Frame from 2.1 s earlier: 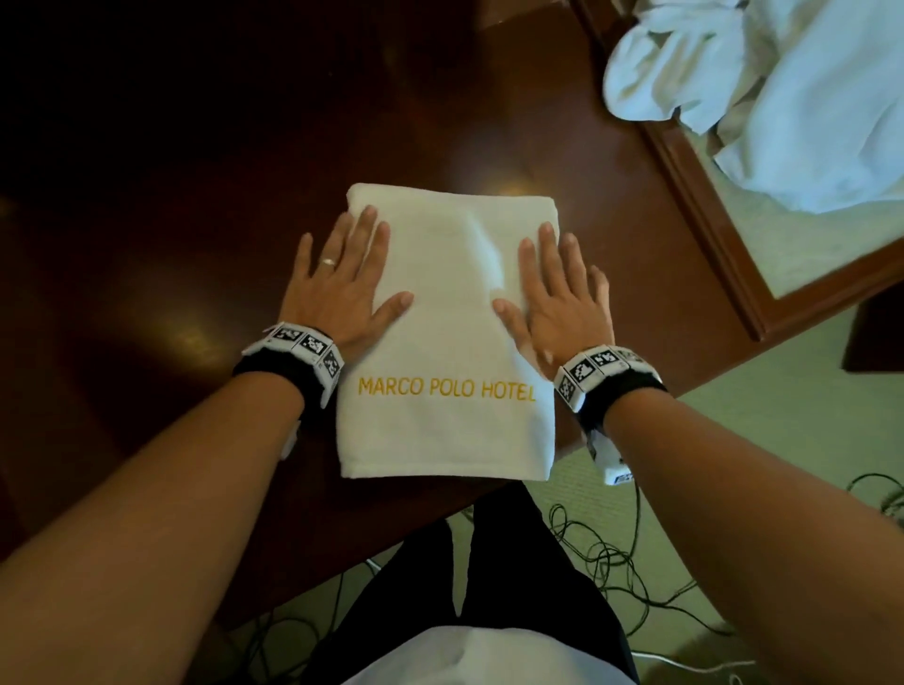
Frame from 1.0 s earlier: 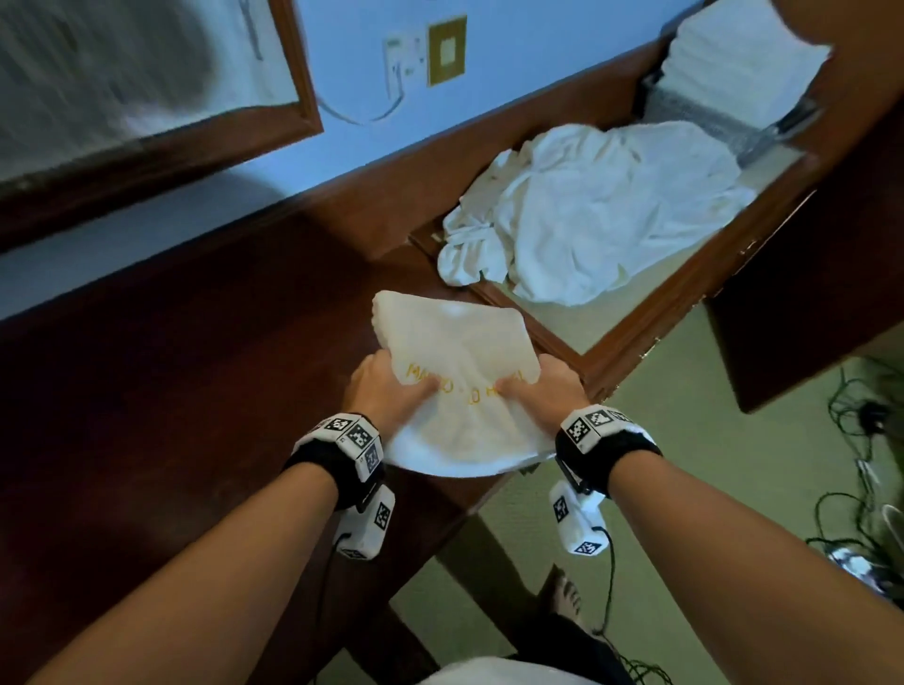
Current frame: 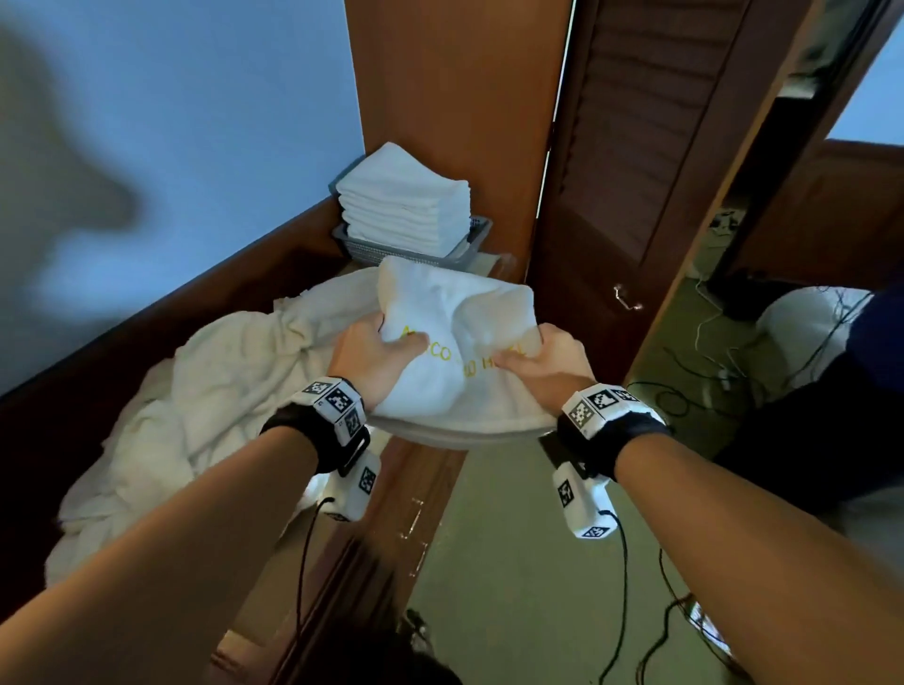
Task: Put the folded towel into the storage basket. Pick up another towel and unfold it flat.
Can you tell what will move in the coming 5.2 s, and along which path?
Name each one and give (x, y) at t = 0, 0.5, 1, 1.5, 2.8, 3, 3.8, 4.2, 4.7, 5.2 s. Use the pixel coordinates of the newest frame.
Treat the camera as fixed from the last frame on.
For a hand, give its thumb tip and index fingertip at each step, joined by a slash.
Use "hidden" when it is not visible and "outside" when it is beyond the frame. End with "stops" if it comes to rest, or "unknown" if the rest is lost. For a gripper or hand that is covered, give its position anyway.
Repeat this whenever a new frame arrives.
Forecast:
white hotel towel with gold lettering: (458, 350) (476, 215) (439, 134) (413, 129) (411, 146) (415, 145) (360, 153) stops
white hotel towel with gold lettering: (226, 388) (226, 388) (226, 388) (226, 388) (226, 388) (226, 388) (226, 388) (226, 388) (239, 423) (216, 429)
left hand: (425, 336)/(410, 343) (455, 212)/(443, 225) (438, 150)/(424, 153) (421, 151)/(407, 161) (394, 179)/(369, 170) (394, 178)/(370, 168) (316, 292)/(307, 302) (269, 387)/(270, 401) (187, 433)/(156, 442) (46, 372)/(60, 388)
right hand: (494, 351)/(521, 350) (507, 230)/(528, 229) (469, 141)/(482, 136) (430, 138)/(433, 131) (414, 192)/(406, 179) (416, 191)/(407, 179) (391, 239)/(400, 243) (336, 331)/(345, 337) (263, 394)/(233, 383) (209, 347)/(199, 352)

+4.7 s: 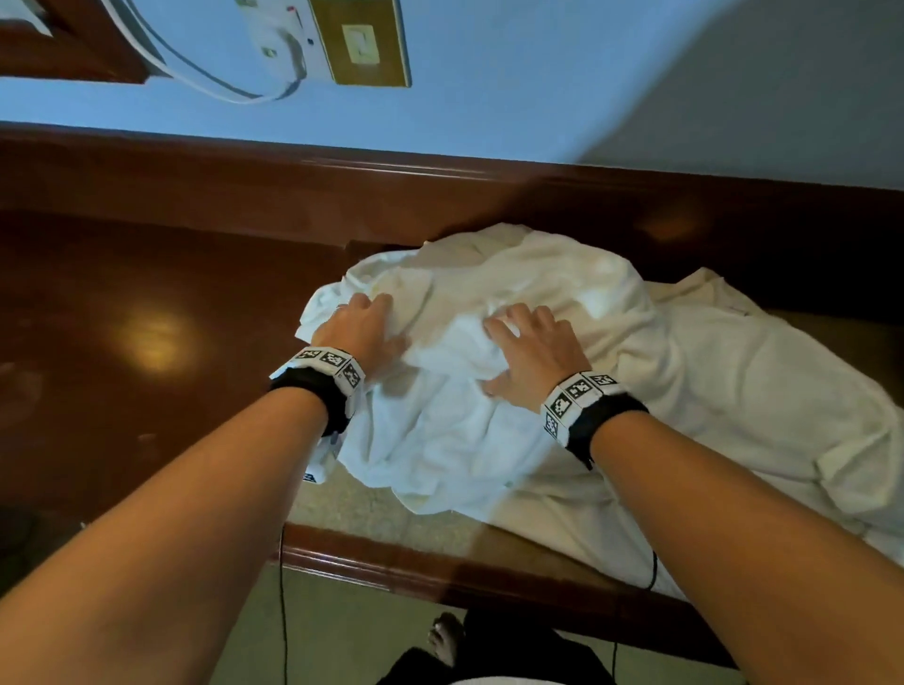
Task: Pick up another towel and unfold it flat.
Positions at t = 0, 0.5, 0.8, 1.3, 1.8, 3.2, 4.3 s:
white hotel towel with gold lettering: (466, 360) (426, 357) (363, 344) (270, 395) (295, 411) (346, 314) (76, 417)
left hand: (403, 335)/(388, 311) (335, 191)/(328, 218) (221, 13)/(240, 101) outside unknown
right hand: (488, 383)/(492, 334) (505, 288)/(500, 278) (220, 190)/(297, 192) outside unknown

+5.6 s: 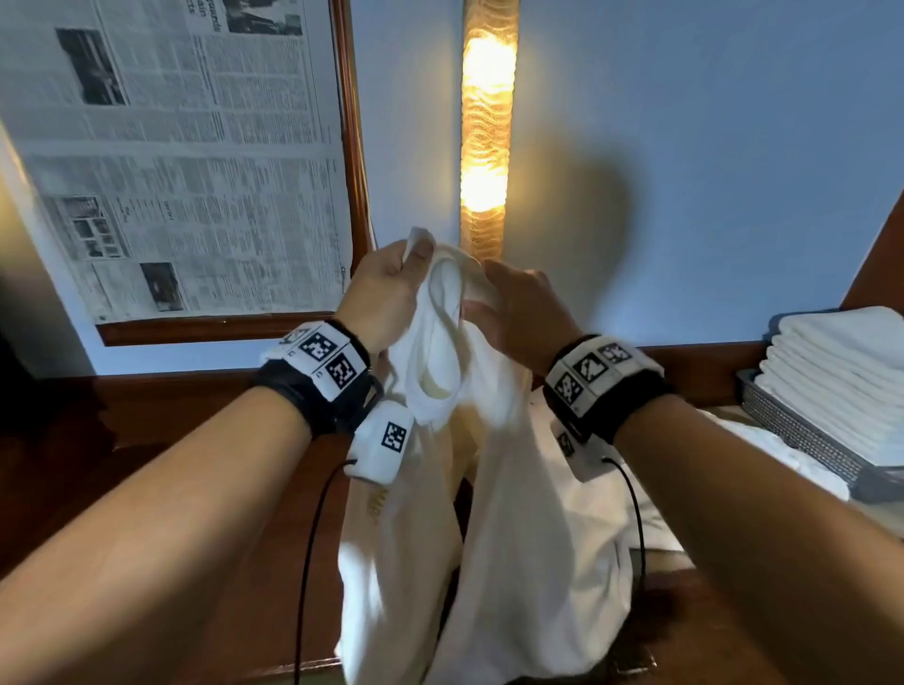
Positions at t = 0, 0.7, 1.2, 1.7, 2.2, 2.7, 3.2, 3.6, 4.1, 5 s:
white hotel towel with gold lettering: (473, 480) (433, 485) (325, 517) outside outside outside outside outside outside (113, 674)
left hand: (432, 225)/(420, 288) (372, 296)/(378, 347) (180, 247)/(228, 305) (40, 415)/(102, 438) outside outside outside outside outside (0, 317)/outside
right hand: (462, 298)/(478, 293) (451, 321)/(442, 331) (380, 399)/(418, 412) (140, 435)/(162, 457) (265, 634)/(271, 683) (239, 421)/(209, 420) outside outside unknown

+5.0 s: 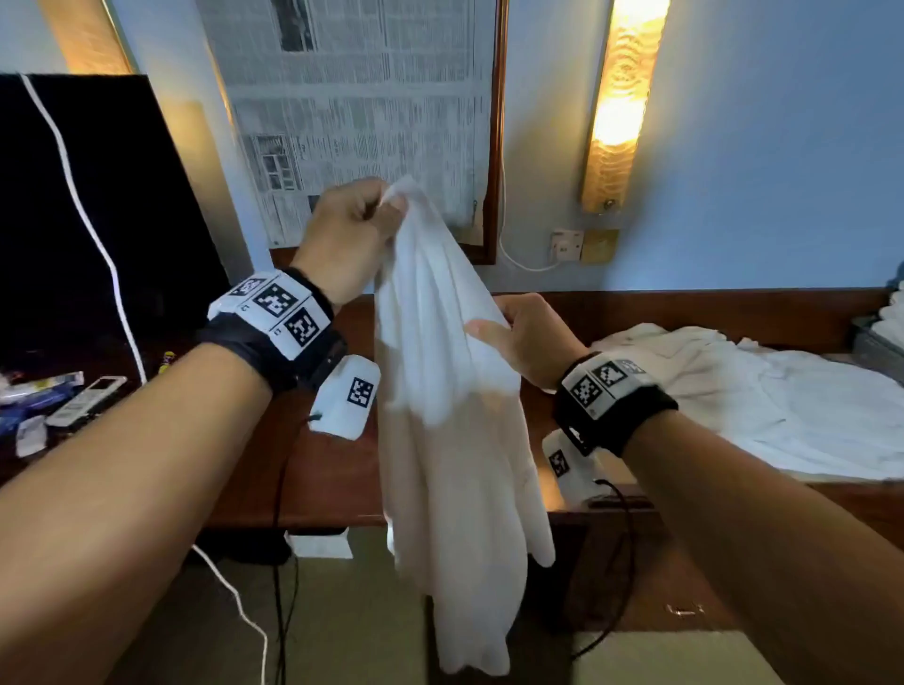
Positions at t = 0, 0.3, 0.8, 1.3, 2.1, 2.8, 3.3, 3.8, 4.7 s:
white hotel towel with gold lettering: (455, 431) (441, 428) (427, 464) (400, 461) (357, 499) (356, 472) (413, 416) (418, 382) (398, 351)
left hand: (398, 195)/(387, 234) (332, 233)/(324, 264) (382, 248)/(370, 280) (401, 273)/(397, 301) (268, 264)/(248, 302) (397, 288)/(406, 310) (378, 229)/(392, 260) (391, 247)/(385, 255) (415, 243)/(402, 254)
right hand: (471, 322)/(495, 345) (566, 439)/(571, 449) (584, 453)/(576, 458) (420, 304)/(439, 327) (588, 620)/(593, 627) (384, 311)/(392, 290) (401, 188)/(409, 193) (442, 95)/(447, 100) (400, 51)/(408, 61)

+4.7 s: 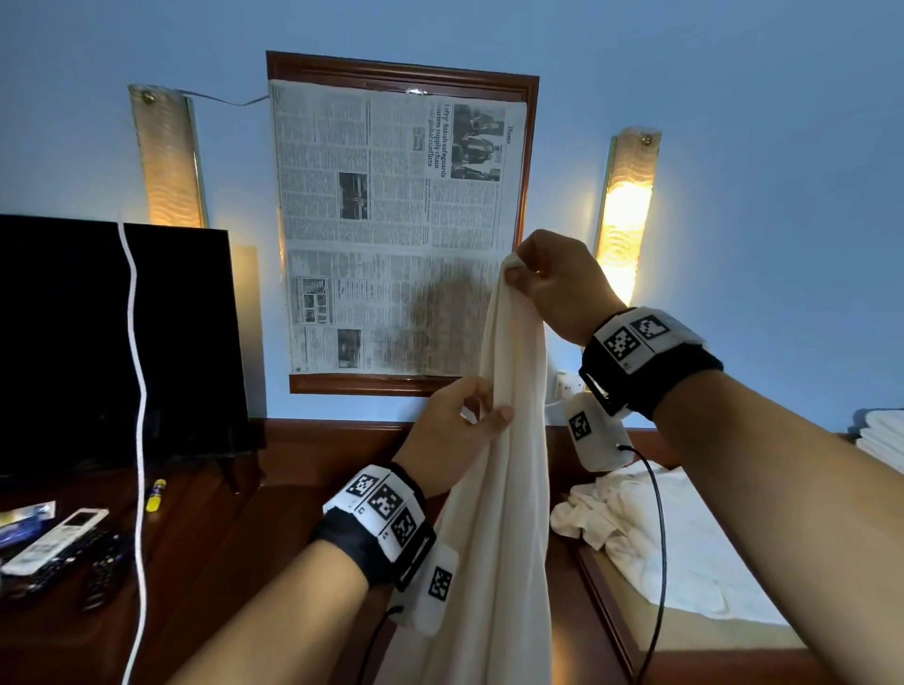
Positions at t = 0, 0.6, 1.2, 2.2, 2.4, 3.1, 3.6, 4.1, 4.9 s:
white hotel towel with gold lettering: (494, 508) (492, 509) (489, 507) (477, 547) (462, 586) (473, 543) (505, 599) (546, 607) (578, 652)
left hand: (509, 404)/(497, 413) (481, 406)/(484, 393) (472, 386)/(468, 390) (423, 437)/(403, 461) (450, 406)/(448, 433) (344, 567)/(345, 568) (351, 540)/(378, 544) (380, 595)/(392, 623) (393, 567)/(400, 559)
right hand: (509, 260)/(514, 266) (512, 266)/(514, 272) (517, 262)/(521, 267) (551, 323)/(547, 324) (481, 425)/(477, 415) (524, 355)/(519, 353) (608, 438)/(614, 441) (627, 456)/(630, 460) (676, 511)/(672, 509)

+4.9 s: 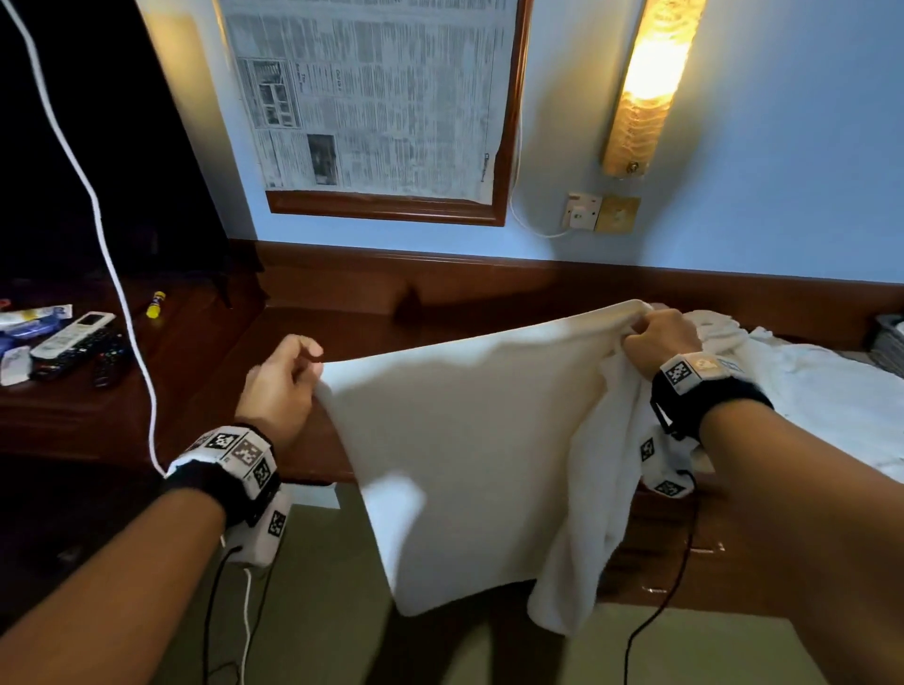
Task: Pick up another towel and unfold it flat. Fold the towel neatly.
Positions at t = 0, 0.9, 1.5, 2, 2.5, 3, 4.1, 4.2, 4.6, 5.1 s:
white hotel towel with gold lettering: (487, 452) (356, 486) (320, 458) (371, 397) (387, 369) (391, 385) (384, 387) (385, 384) (382, 378) (378, 376)
left hand: (310, 367)/(317, 361) (132, 395)/(133, 397) (99, 379)/(114, 374) unknown
right hand: (633, 339)/(632, 338) (604, 413)/(609, 411) (588, 412)/(588, 404) (565, 318)/(578, 305) (513, 307)/(525, 308) (468, 390)/(483, 372) (455, 402)/(477, 386) (458, 397)/(477, 382) (454, 428)/(475, 409) (520, 452)/(530, 457)

